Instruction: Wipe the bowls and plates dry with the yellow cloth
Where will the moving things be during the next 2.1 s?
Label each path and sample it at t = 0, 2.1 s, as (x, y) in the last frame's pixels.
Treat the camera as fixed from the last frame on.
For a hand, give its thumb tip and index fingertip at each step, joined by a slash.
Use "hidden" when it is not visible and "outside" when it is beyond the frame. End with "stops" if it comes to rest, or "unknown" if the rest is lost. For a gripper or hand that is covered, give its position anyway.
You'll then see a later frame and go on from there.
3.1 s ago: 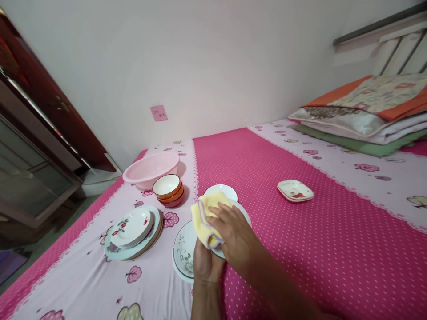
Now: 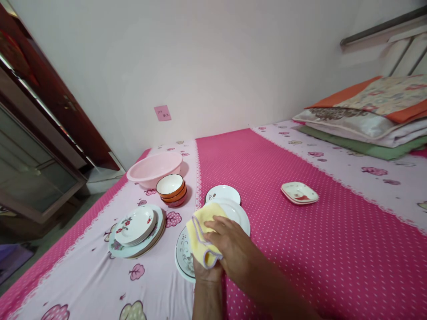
yellow cloth: (205, 233) (192, 233)
white round plate: (224, 228) (214, 230)
right hand: (217, 245)/(201, 238) (196, 251)/(187, 234)

